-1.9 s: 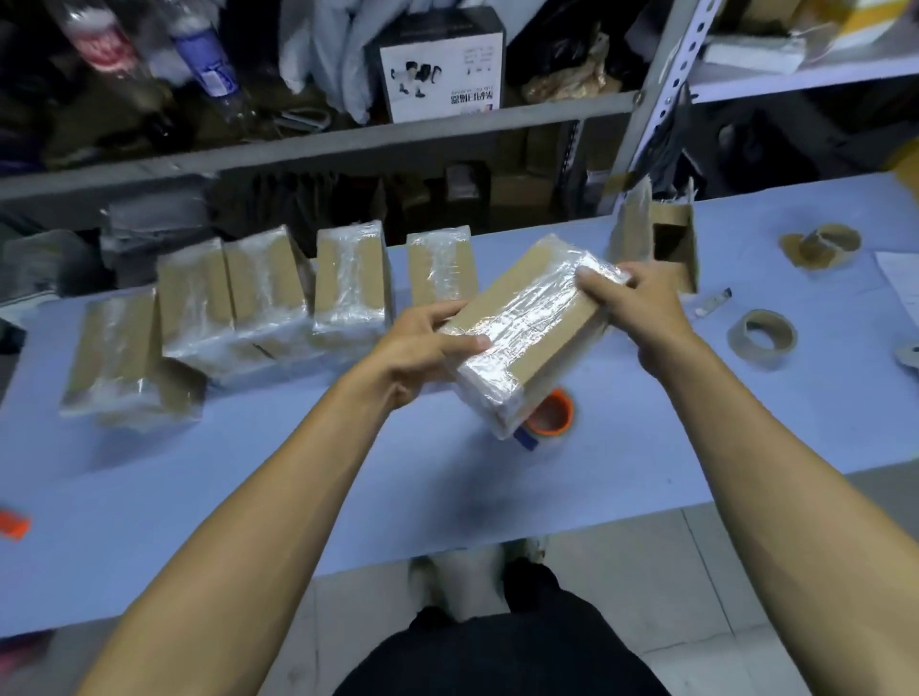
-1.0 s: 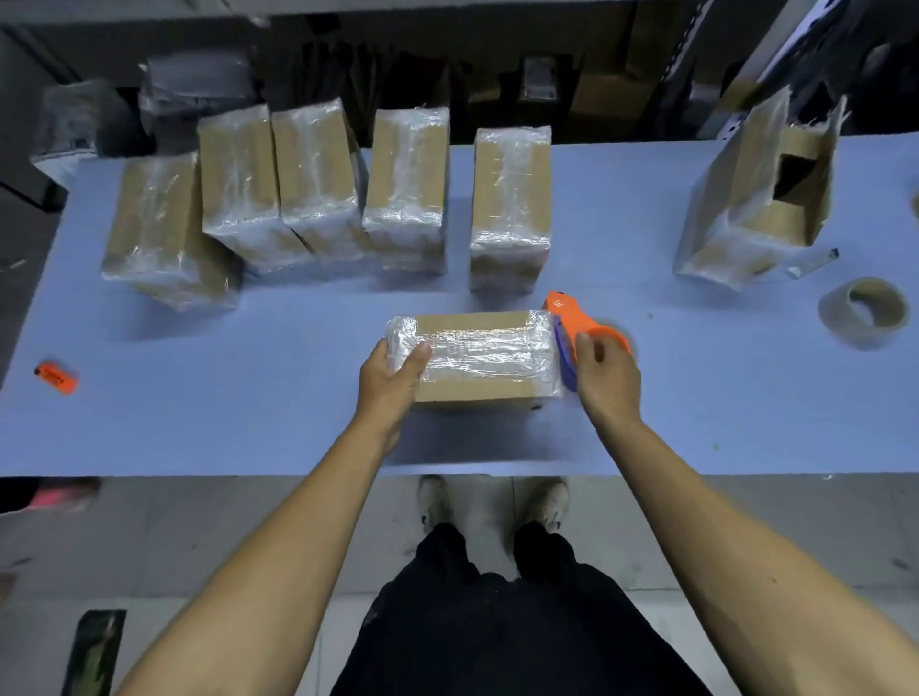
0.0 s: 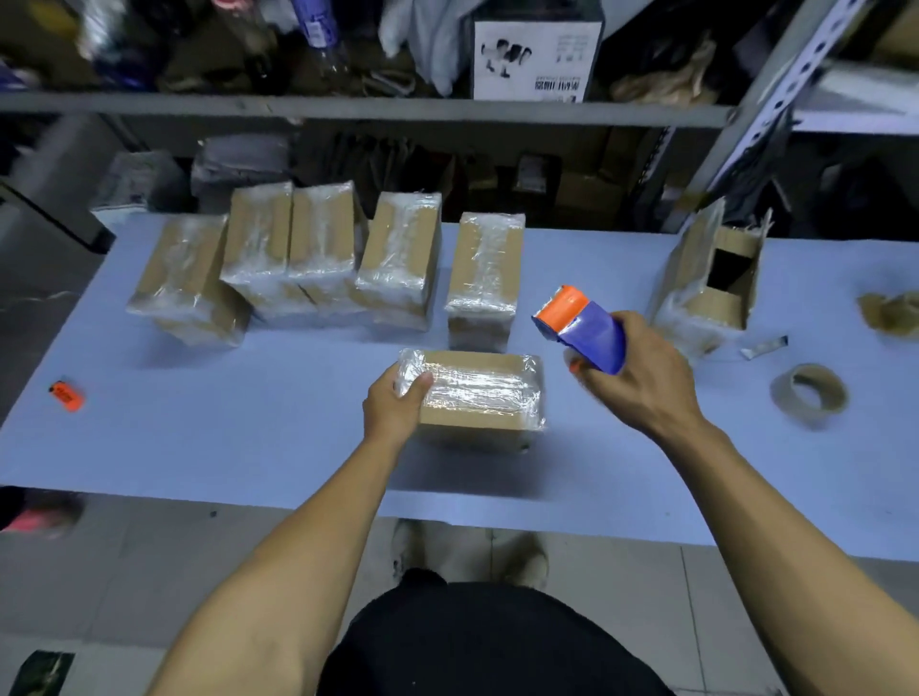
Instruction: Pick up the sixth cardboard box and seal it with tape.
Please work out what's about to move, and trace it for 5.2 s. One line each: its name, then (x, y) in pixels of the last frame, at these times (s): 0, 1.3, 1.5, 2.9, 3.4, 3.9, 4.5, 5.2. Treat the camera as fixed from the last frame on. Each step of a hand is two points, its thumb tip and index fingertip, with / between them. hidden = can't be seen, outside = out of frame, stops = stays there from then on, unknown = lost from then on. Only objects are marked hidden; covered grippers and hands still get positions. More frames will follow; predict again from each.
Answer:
taped cardboard box: (472, 397) (457, 414) (457, 414) (469, 396) (471, 382) (460, 378) (454, 376) (442, 389)
orange and blue tape dispenser: (583, 329) (456, 356) (449, 358) (488, 362) (584, 390) (569, 403) (578, 411) (546, 405)
left hand: (428, 370)/(415, 359) (421, 340)/(435, 352) (406, 343)/(411, 371) (421, 348)/(430, 369) (410, 345)/(416, 364) (489, 362)/(491, 338) (520, 375)/(516, 355) (521, 380)/(508, 355)
right hand: (577, 356)/(603, 331) (472, 384)/(469, 338) (466, 382)/(464, 343) (497, 383)/(494, 332) (587, 418)/(583, 367) (576, 428)/(570, 389) (584, 442)/(581, 397) (565, 427)/(564, 391)

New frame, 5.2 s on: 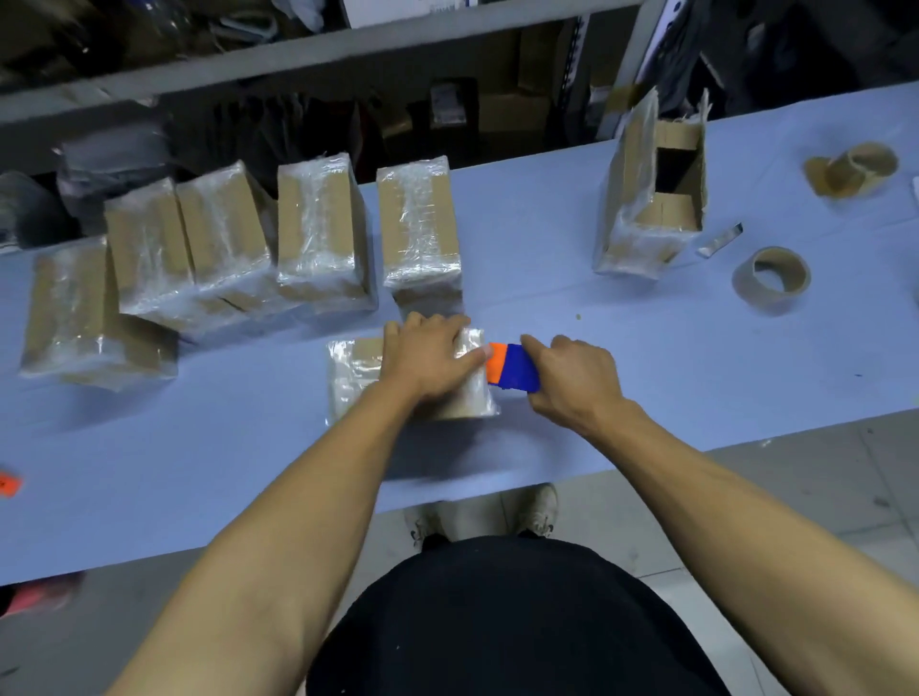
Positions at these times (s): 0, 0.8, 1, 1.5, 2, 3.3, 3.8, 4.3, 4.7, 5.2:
taped cardboard box: (402, 379) (433, 443) (433, 443) (433, 443) (433, 443) (440, 431) (443, 428) (418, 428) (391, 395) (399, 394)
orange and blue tape dispenser: (515, 367) (474, 300) (461, 301) (452, 303) (518, 332) (526, 349) (510, 332) (520, 352) stops
left hand: (484, 345)/(466, 320) (395, 285)/(419, 301) (402, 293)/(419, 310) (395, 290)/(418, 312) (333, 335)/(344, 349) (429, 345)/(425, 367) (419, 343)/(405, 344) (384, 348)/(390, 355) (362, 348)/(368, 368) (386, 338)/(370, 333)
right hand: (540, 383)/(532, 345) (478, 337)/(479, 270) (466, 340)/(464, 270) (457, 342)/(455, 272) (529, 360)/(520, 307) (552, 365)/(537, 330) (523, 370)/(527, 310) (442, 331)/(450, 362) (436, 315)/(429, 333) (401, 335)/(423, 294)

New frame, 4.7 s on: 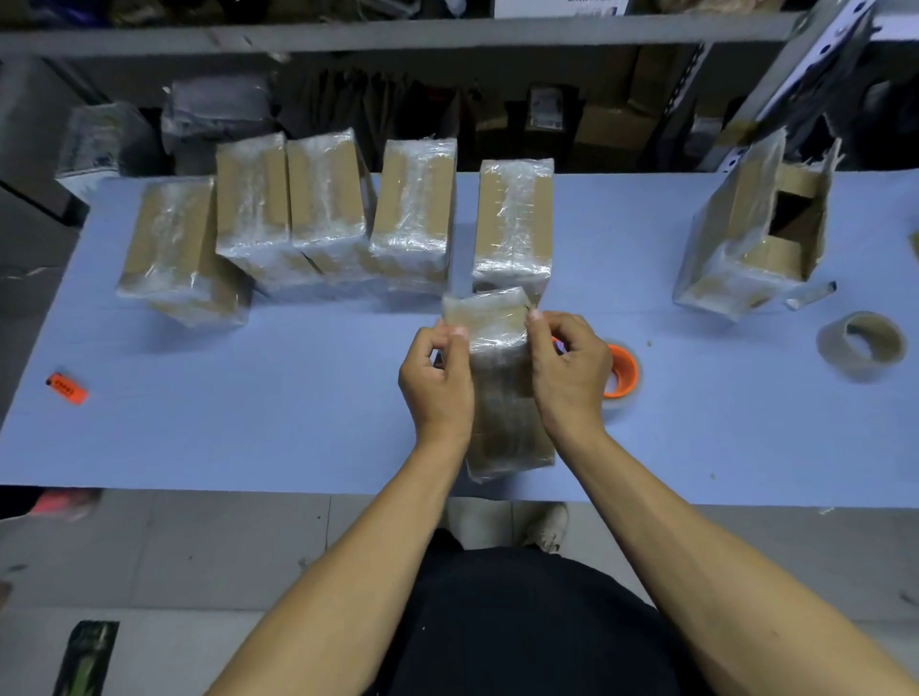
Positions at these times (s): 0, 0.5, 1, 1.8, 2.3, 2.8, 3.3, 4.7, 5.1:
taped cardboard box: (498, 385) (500, 385) (492, 382) (483, 401) (489, 422) (489, 437) (481, 443) (478, 433) (476, 428)
orange and blue tape dispenser: (615, 370) (615, 370) (615, 370) (615, 370) (590, 357) (610, 330) (568, 316) (579, 372) (630, 388)
left hand: (457, 333)/(461, 353) (478, 327)/(462, 319) (445, 295)/(454, 331) (449, 387)/(423, 397) (503, 368)/(481, 343) (508, 374)/(487, 350) (525, 274)/(533, 303) (484, 320)/(482, 356) (502, 351)/(493, 371)
right hand: (538, 314)/(527, 330) (497, 327)/(523, 291) (497, 348)/(522, 335) (541, 354)/(542, 344) (567, 383)/(588, 353) (590, 361)/(622, 337) (558, 347)/(582, 301) (579, 396)/(599, 372) (630, 415)/(652, 388)

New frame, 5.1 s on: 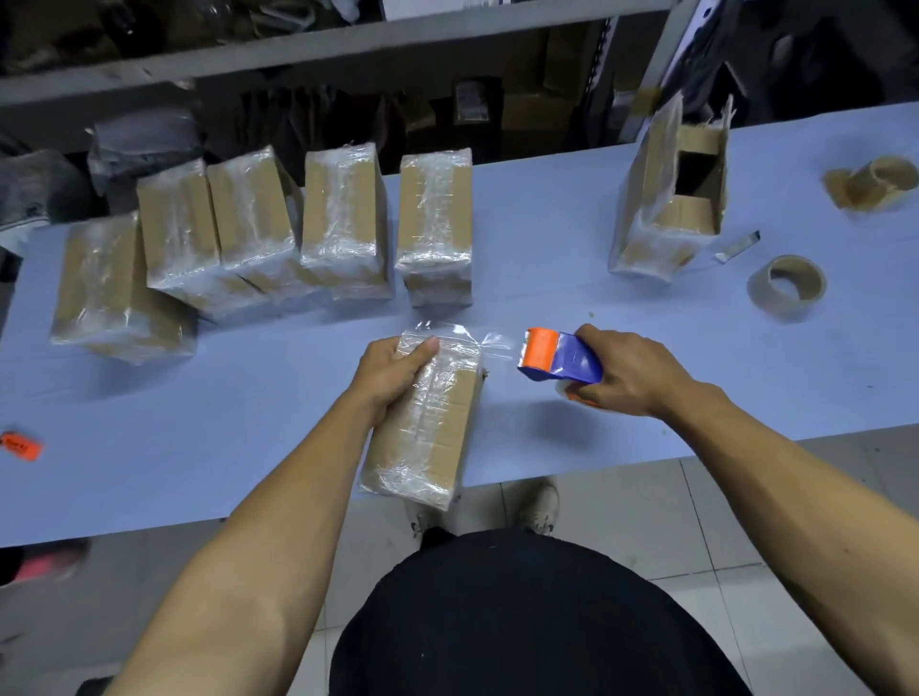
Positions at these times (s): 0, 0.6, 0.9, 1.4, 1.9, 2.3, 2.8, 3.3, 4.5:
taped cardboard box: (425, 419) (431, 421) (437, 425) (420, 398) (408, 343) (411, 340) (417, 355) (416, 411) (524, 283)
orange and blue tape dispenser: (559, 357) (514, 350) (535, 346) (549, 372) stops
left hand: (439, 341)/(434, 362) (443, 340)/(432, 355) (424, 347)/(422, 342) (382, 315)/(385, 312) (360, 319)/(360, 308) (399, 347)/(374, 333) (395, 348)/(395, 338) (401, 385)/(403, 355) (503, 278)/(507, 259)
right hand: (566, 384)/(583, 355) (541, 371)/(537, 342) (526, 383)/(528, 328) (436, 310)/(435, 311) (437, 299)/(436, 315) (438, 346)/(446, 315) (420, 381)/(441, 325) (439, 354)/(460, 370) (543, 270)/(543, 252)

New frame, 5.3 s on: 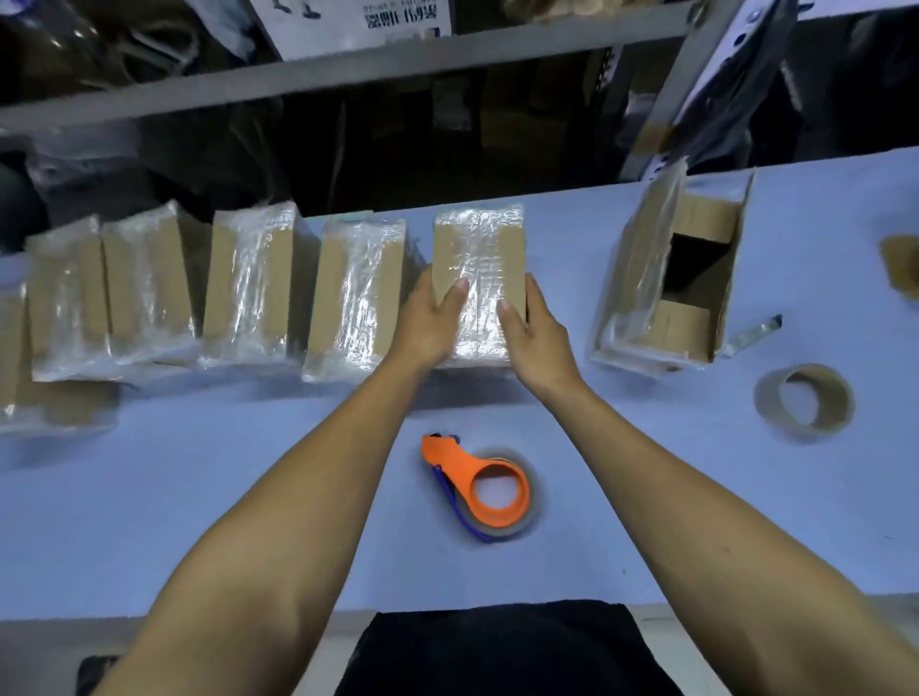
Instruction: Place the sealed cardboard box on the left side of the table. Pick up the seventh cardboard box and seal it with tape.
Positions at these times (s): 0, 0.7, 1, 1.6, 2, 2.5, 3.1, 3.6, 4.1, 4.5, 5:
taped cardboard box: (675, 273) (675, 273) (676, 272) (674, 272) (681, 319) (584, 477) (297, 612) (283, 618) (257, 674) (299, 671) outside
orange and blue tape dispenser: (482, 488) (482, 488) (482, 488) (482, 488) (482, 488) (482, 488) (482, 488) (485, 475) (488, 439) (507, 417) (378, 461)
left hand: (466, 279)/(446, 257) (564, 301)/(570, 246) (651, 321)/(657, 284) (687, 296)/(659, 267) (672, 357)/(659, 297) (517, 465)/(485, 387) (248, 545)/(258, 509) (257, 545)/(223, 509) (271, 570)/(222, 510) (320, 530)/(277, 472) (245, 513)/(253, 478)
right hand: (501, 299)/(509, 271) (678, 332)/(704, 274) (708, 332)/(722, 291) (693, 302)/(707, 274) (744, 299)/(782, 271) (678, 441)/(732, 474) (382, 564)/(417, 537) (425, 520)/(419, 556) (479, 517)/(469, 486) (481, 529)/(513, 495) (353, 596)/(336, 536)

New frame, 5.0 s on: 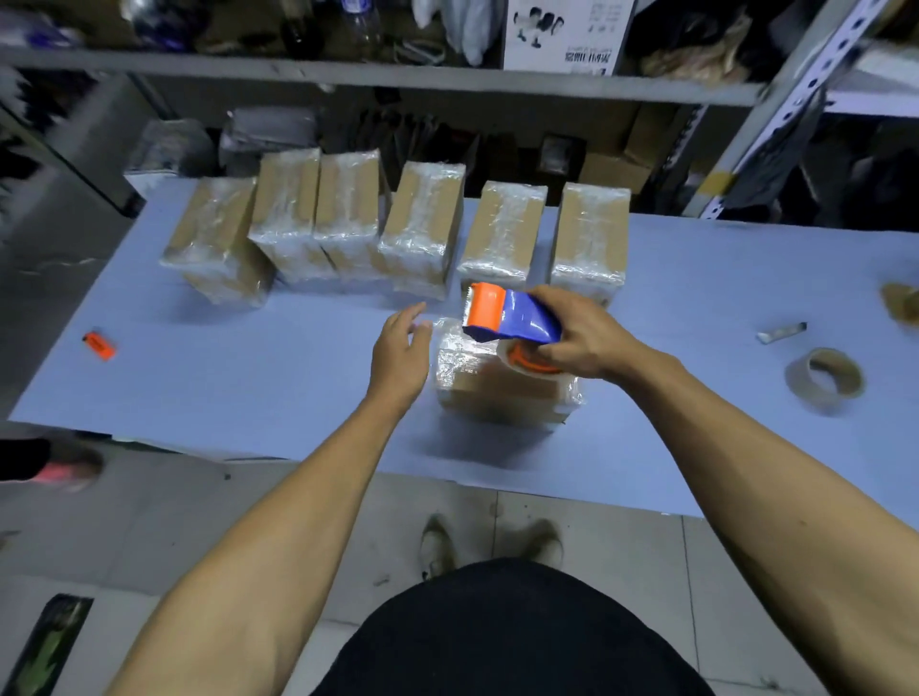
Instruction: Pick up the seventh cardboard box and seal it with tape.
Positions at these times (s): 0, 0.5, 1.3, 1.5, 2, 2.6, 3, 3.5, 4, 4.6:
taped cardboard box: (505, 379) (505, 379) (505, 379) (505, 379) (536, 382) (569, 385) (549, 368) (555, 350) (605, 349) (570, 333)
orange and blue tape dispenser: (513, 321) (509, 324) (521, 345) (522, 352) (515, 347) (572, 360) (628, 396) (589, 401) (627, 437) (637, 423)
left hand: (425, 319)/(424, 309) (462, 317)/(465, 320) (461, 375)/(459, 377) (454, 390)/(422, 385) (468, 332)/(477, 360) (478, 336)/(479, 370) (446, 330)/(440, 364) (579, 370)/(560, 334) (576, 368)/(563, 343) (577, 372)/(566, 350)
right hand: (524, 349)/(516, 313) (520, 353)/(516, 318) (527, 363)/(538, 335) (529, 365)/(534, 335) (529, 362)/(535, 335) (598, 381)/(599, 342) (651, 415)/(645, 365) (620, 412)/(621, 379) (663, 455)/(665, 406) (590, 401)/(588, 394)

